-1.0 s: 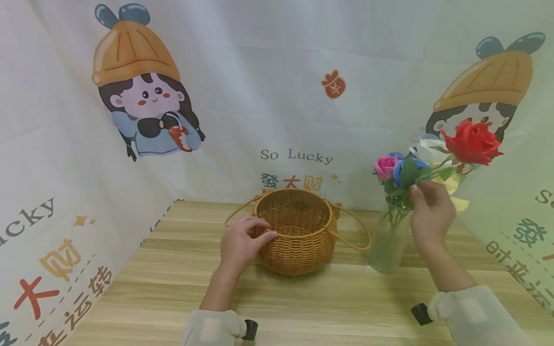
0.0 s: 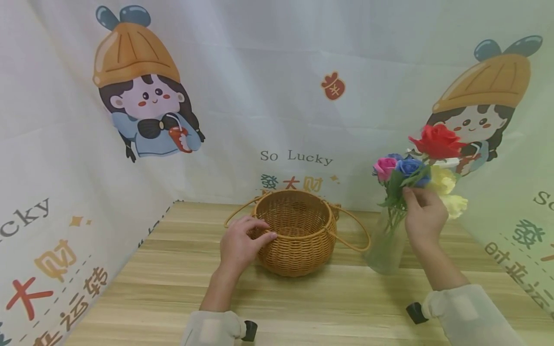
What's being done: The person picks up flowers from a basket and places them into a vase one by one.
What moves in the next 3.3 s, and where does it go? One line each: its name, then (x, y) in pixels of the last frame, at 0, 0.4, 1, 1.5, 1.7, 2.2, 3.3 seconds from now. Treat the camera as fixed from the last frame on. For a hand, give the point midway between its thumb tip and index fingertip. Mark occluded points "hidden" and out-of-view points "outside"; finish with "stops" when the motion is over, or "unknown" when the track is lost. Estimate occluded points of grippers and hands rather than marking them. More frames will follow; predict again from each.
red artificial rose: (437, 143) (431, 150) (439, 158) (439, 161) (439, 162) (437, 167) (441, 175)
right hand: (390, 188) (387, 194) (386, 196) (386, 198) (386, 199) (384, 203) (392, 217)

